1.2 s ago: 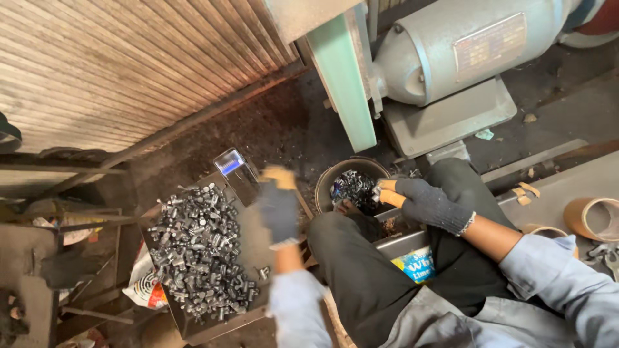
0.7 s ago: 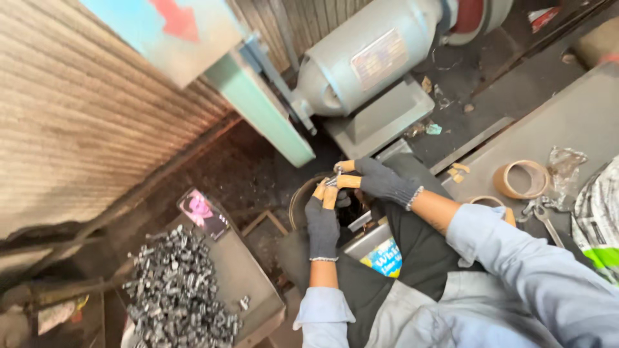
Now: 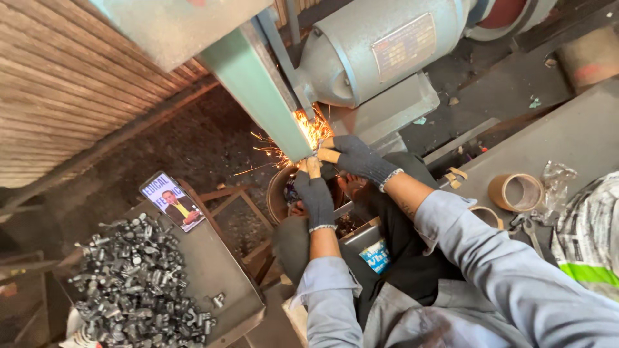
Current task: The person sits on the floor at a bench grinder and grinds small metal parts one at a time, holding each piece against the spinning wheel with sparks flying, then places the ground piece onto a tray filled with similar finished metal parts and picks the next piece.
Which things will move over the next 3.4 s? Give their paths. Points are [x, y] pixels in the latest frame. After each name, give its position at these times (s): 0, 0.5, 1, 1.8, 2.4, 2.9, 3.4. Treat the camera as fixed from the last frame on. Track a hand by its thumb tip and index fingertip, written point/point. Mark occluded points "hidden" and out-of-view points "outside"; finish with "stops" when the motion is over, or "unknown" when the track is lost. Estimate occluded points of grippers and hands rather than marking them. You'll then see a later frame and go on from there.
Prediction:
small metal part: [313, 154] [329, 184] [305, 157] hidden hidden hidden hidden
small metal part: [219, 300] [219, 300] [219, 300] [270, 251] [316, 207] [313, 169] [309, 161]
left hand: [312, 160]/[318, 156] [335, 189]/[322, 175] [304, 164]/[310, 163] [233, 262]/[224, 250] [319, 209]/[308, 192] [314, 177]/[317, 171] [308, 176]/[305, 168]
right hand: [320, 154]/[319, 153] [339, 182]/[338, 188] [311, 158]/[308, 160] [338, 195]/[333, 178] [328, 206]/[325, 206] [316, 173]/[310, 181] [312, 169]/[309, 164]

